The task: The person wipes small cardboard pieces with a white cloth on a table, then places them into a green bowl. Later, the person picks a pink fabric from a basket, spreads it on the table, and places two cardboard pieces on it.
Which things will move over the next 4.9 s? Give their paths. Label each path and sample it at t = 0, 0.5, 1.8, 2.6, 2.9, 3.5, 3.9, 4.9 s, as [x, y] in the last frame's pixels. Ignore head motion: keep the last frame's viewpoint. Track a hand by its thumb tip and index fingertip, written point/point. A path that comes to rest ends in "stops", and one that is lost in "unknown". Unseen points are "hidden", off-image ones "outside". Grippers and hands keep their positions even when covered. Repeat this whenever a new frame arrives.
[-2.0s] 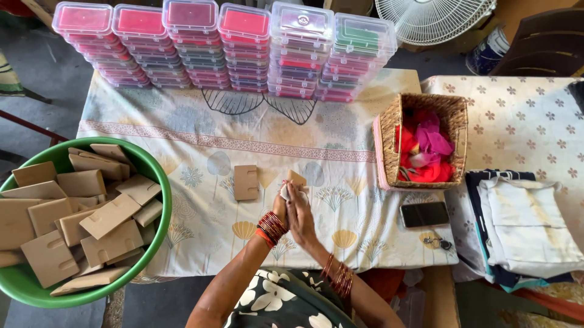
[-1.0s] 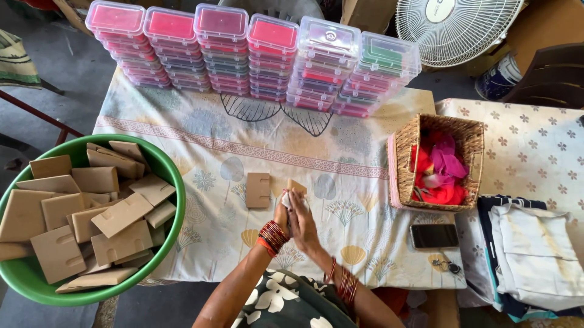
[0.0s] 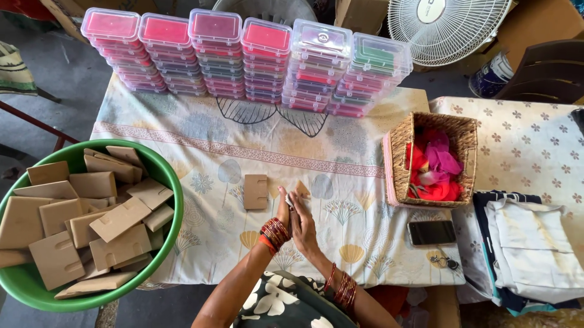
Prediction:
brown cardboard piece: [300, 193] [296, 191] [307, 205] [293, 202] [312, 201] [299, 208] [306, 193] [299, 193]
white wiping cloth: [290, 201] [290, 202] [314, 179] [306, 206] [314, 210] [303, 200] [294, 193] [287, 204]
left hand: [281, 187]/[306, 191] [278, 185]/[302, 190] [301, 195]/[312, 193] [290, 193]/[286, 186] [302, 202]/[305, 198] [291, 198]/[304, 195] [292, 195]/[305, 194] [286, 199]/[297, 193]
right hand: [292, 210]/[292, 192] [292, 211]/[294, 193] [316, 186]/[319, 170] [310, 200]/[298, 195] [324, 200]/[325, 182] [304, 193]/[307, 175] [296, 203]/[299, 185] [289, 212]/[292, 192]

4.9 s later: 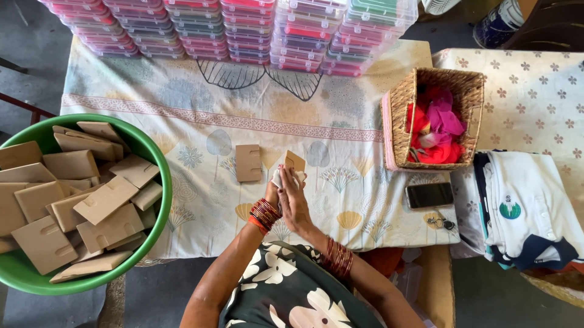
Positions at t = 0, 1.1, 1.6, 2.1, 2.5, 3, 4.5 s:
brown cardboard piece: [294, 166] [265, 190] stops
white wiping cloth: [281, 179] [289, 227] stops
sheer pink fabric square: hidden hidden hidden [423, 123] [443, 115] [246, 192] [207, 229]
left hand: [281, 170]/[293, 164] [261, 194]/[262, 182] [261, 203]/[259, 195] [269, 233]/[268, 218] [268, 230]/[268, 217] [239, 204]/[244, 204] [186, 245]/[205, 244]
right hand: [284, 186]/[286, 165] [361, 173]/[355, 167] [413, 130]/[418, 122] [440, 128]/[437, 130] [459, 138]/[457, 139] [281, 184]/[277, 182] [247, 183]/[241, 154]

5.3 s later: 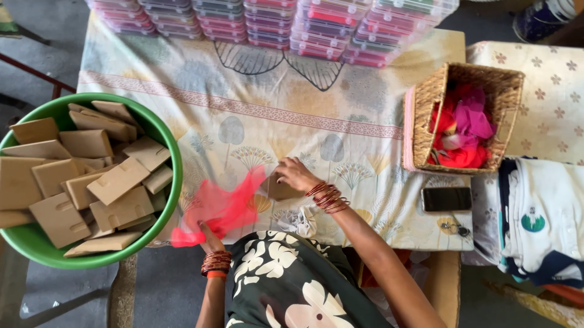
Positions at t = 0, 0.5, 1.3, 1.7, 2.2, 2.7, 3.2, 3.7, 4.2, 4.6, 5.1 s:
brown notched cardboard piece: [281, 184] [296, 185] [369, 177] [369, 177] [369, 177] [369, 177] [369, 177] [369, 177] [369, 177] [369, 177] [378, 172]
sheer pink fabric square: [222, 209] [248, 179] [320, 184] [307, 169] [307, 157] [301, 138] [300, 144] [298, 144] [296, 156] [300, 168] [299, 160]
left hand: [197, 220]/[208, 219] [252, 178]/[257, 174] [329, 158]/[336, 166] [292, 143]/[293, 140] [273, 133]/[268, 128] [267, 147]/[260, 136] [259, 160]/[261, 153] [265, 169]/[259, 154] [263, 190]/[266, 173] [265, 201]/[267, 180] [291, 207]/[306, 184]
right hand: [280, 180]/[277, 172] [292, 188]/[290, 174] [332, 180]/[328, 168] [340, 150]/[340, 155] [339, 130]/[341, 127] [307, 180]/[310, 162] [323, 184]/[326, 182] [328, 189]/[327, 186] [351, 205]/[340, 200] [338, 213]/[340, 206] [364, 186]/[388, 166]

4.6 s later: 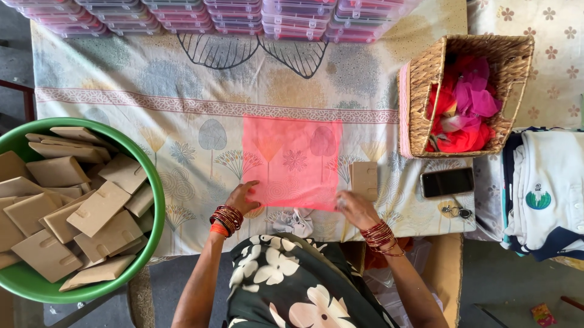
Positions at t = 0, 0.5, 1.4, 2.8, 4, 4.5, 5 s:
brown notched cardboard piece: [365, 179] [374, 169] [289, 150] [297, 164] [297, 164] [297, 164] hidden
brown cardboard piece: hidden [359, 181] [359, 181] [368, 177] [306, 171] [301, 154] [295, 157]
left hand: [259, 205]/[258, 181] [286, 206]/[299, 183] [295, 197]/[291, 176] [288, 161]/[299, 139] [288, 159]/[304, 165] [297, 168]/[288, 133] [284, 170]/[288, 139]
right hand: [336, 208]/[337, 200] [361, 178]/[386, 155] [295, 167]/[282, 131] [355, 184]/[376, 158] [306, 192]/[326, 146] [311, 165]/[327, 122] [306, 172]/[317, 140]

